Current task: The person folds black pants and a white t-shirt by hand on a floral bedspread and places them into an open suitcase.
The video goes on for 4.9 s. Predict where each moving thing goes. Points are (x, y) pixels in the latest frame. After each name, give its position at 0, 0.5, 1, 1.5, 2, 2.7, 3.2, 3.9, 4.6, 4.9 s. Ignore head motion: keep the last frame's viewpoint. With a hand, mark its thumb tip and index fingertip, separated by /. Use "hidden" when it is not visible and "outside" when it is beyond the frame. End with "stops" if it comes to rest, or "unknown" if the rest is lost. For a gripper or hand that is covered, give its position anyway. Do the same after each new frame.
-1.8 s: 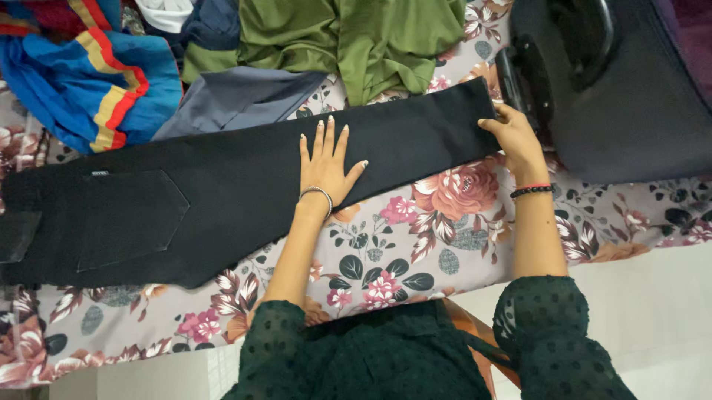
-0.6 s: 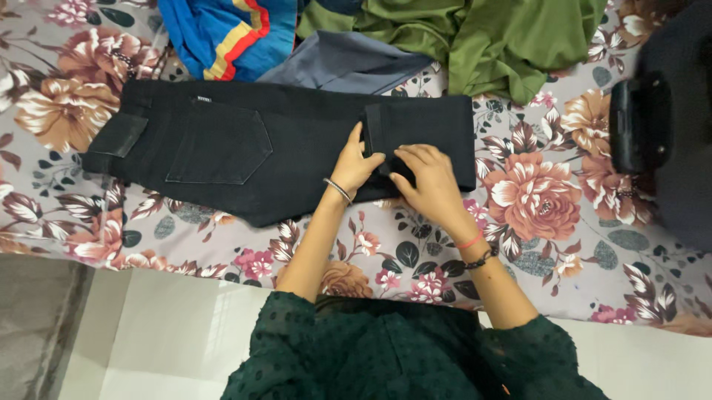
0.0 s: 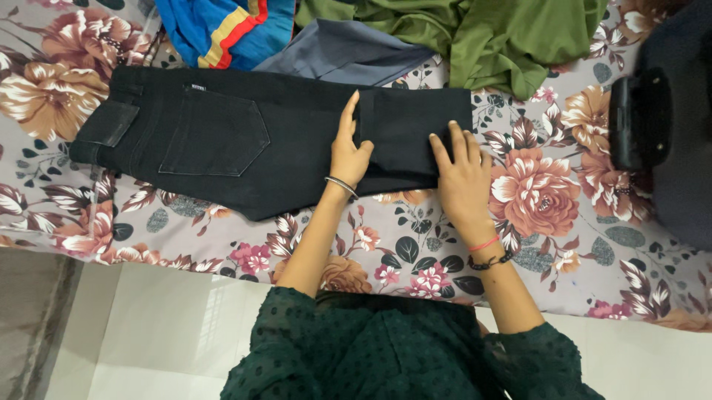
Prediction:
black pants: (284, 139) (277, 138) (246, 151) (288, 143) (398, 164) (411, 158) (413, 158) (469, 147) (435, 148) (416, 152)
left hand: (368, 144)/(353, 93) (328, 133)/(331, 100) (246, 144)/(249, 109) (291, 150)/(294, 116) (418, 162)/(416, 125) (441, 166)/(434, 124) (450, 169)/(441, 124) (501, 161)/(460, 119) (380, 128)/(398, 131) (341, 131)/(354, 140)
right hand: (443, 166)/(433, 136) (431, 179)/(433, 132) (399, 188)/(387, 145) (451, 172)/(437, 129) (573, 190)/(571, 150) (571, 176)/(594, 156) (545, 172)/(554, 156) (683, 108)/(700, 72) (402, 123)/(406, 85) (344, 152)/(348, 125)

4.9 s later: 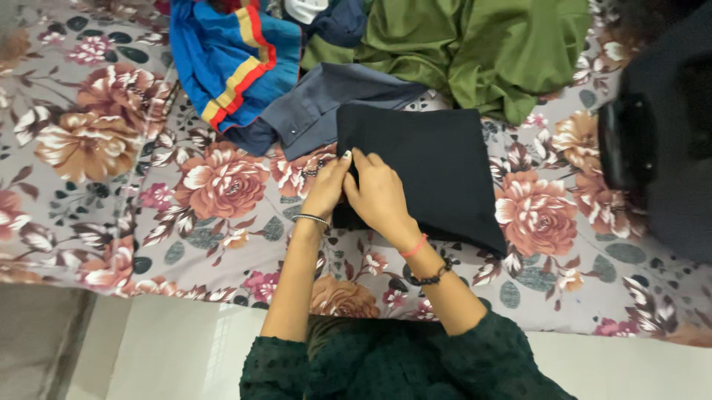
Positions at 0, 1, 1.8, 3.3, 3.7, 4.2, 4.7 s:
black pants: (417, 172) (409, 178) (408, 169) outside outside outside outside
left hand: (346, 155)/(358, 163) (389, 169)/(360, 127) (360, 170)/(324, 148) outside outside outside outside
right hand: (351, 173)/(354, 149) (435, 150)/(451, 116) (466, 160)/(490, 151) outside outside outside outside

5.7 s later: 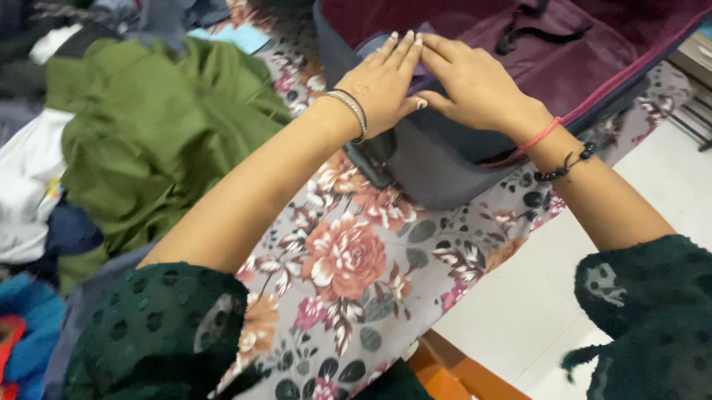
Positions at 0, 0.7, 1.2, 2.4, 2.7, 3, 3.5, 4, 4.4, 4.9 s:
white t-shirt with logo: (28, 183) (28, 183) (28, 183) (50, 172) (15, 179) outside (36, 373) (135, 222) (224, 230) (232, 235)
left hand: (419, 107)/(412, 44) (208, 266)/(170, 217) (148, 276)/(106, 227) (69, 243)/(32, 234) (25, 251)/outside outside outside outside outside/(34, 397) (177, 399)/(144, 358)
right hand: (424, 104)/(419, 48) (193, 270)/(174, 222) (148, 252)/(103, 219) (58, 162)/(32, 152) (12, 189)/outside outside (158, 343)/(130, 321) (275, 110)/(275, 114) (317, 237)/(300, 228) (227, 305)/(236, 283)

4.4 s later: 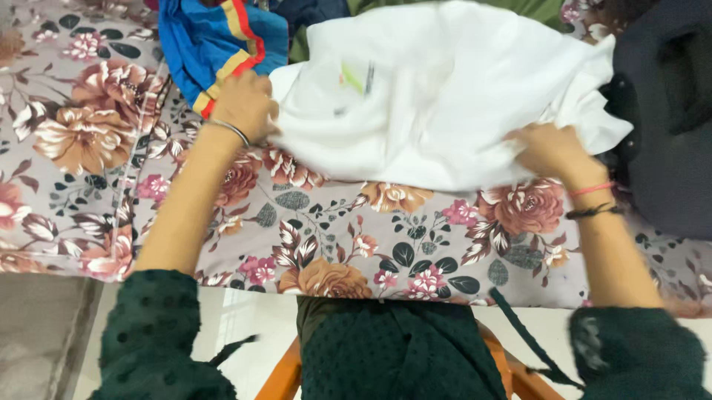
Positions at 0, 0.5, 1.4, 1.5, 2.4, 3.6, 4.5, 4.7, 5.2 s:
white t-shirt with logo: (439, 98) (436, 110) (435, 109) (431, 107) (424, 120) (421, 136) (400, 169) (407, 173) (382, 161)
left hand: (275, 129)/(268, 113) (334, 193)/(332, 147) (316, 122)/(317, 119) (301, 120)/(301, 115) (381, 208)/(394, 175) (323, 216)/(327, 202) (289, 146)/(307, 99) (287, 145)/(309, 114) (258, 140)/(239, 120)
right hand: (521, 155)/(508, 139) (410, 155)/(422, 145) (429, 147)/(434, 164) (428, 146)/(430, 154) (445, 202)/(436, 190) (433, 165)/(422, 147) (364, 152)/(356, 153) (365, 137)/(348, 104) (381, 103)/(388, 99)

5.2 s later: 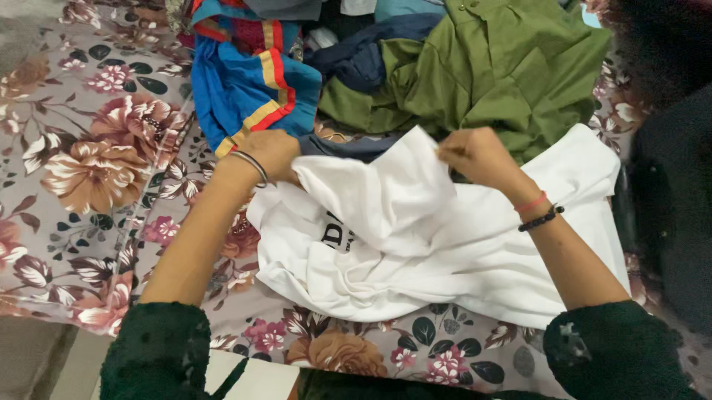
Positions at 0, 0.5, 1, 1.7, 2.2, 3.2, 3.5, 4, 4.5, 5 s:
white t-shirt with logo: (439, 233) (414, 192) (410, 191) (410, 202) (412, 211) (433, 212) (412, 205) (427, 215) (428, 210) (418, 184)
left hand: (300, 185)/(283, 162) (258, 126)/(240, 128) (237, 153)/(218, 156) (231, 204)/(201, 202) (267, 241)/(262, 237) (339, 282)/(340, 252) (412, 296)/(411, 287) (430, 348)/(420, 329) (436, 117)/(452, 110) (406, 73)/(396, 55)
right hand: (436, 165)/(441, 161) (459, 21)/(452, 26) (343, 170)/(323, 137) (345, 240)/(332, 209) (335, 260)/(349, 256) (402, 283)/(405, 265) (468, 326)/(462, 297) (610, 362)/(605, 328) (592, 152)/(587, 134) (610, 103)/(611, 99)

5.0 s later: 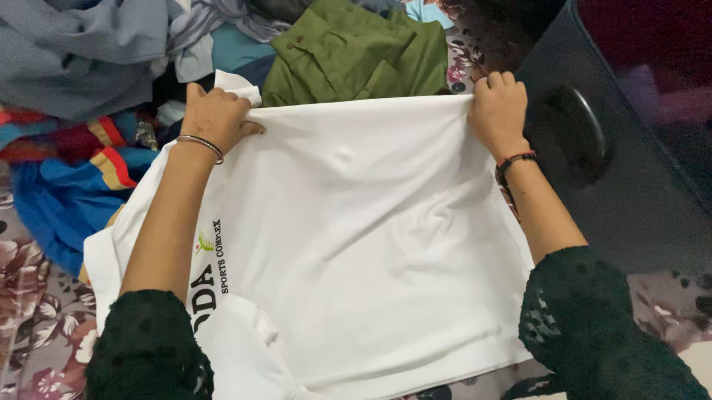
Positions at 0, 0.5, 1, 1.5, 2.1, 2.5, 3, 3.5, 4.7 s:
white t-shirt with logo: (323, 244) (322, 238) (323, 227) (332, 228) (321, 250) (323, 253) (327, 254) (350, 264) (319, 287)
left hand: (264, 134)/(246, 118) (247, 104)/(233, 100) (252, 107)/(246, 108) (310, 163)/(318, 138) (434, 330)/(437, 289) (442, 326)/(444, 289) (506, 389)/(517, 344) (373, 331)/(350, 280) (155, 353)/(151, 337)
right hand: (478, 100)/(479, 96) (485, 73)/(490, 71) (472, 78)/(472, 69) (477, 120)/(474, 107) (513, 234)/(526, 236) (532, 232)/(545, 236) (561, 297)/(563, 255) (410, 342)/(400, 302) (229, 222)/(226, 206)

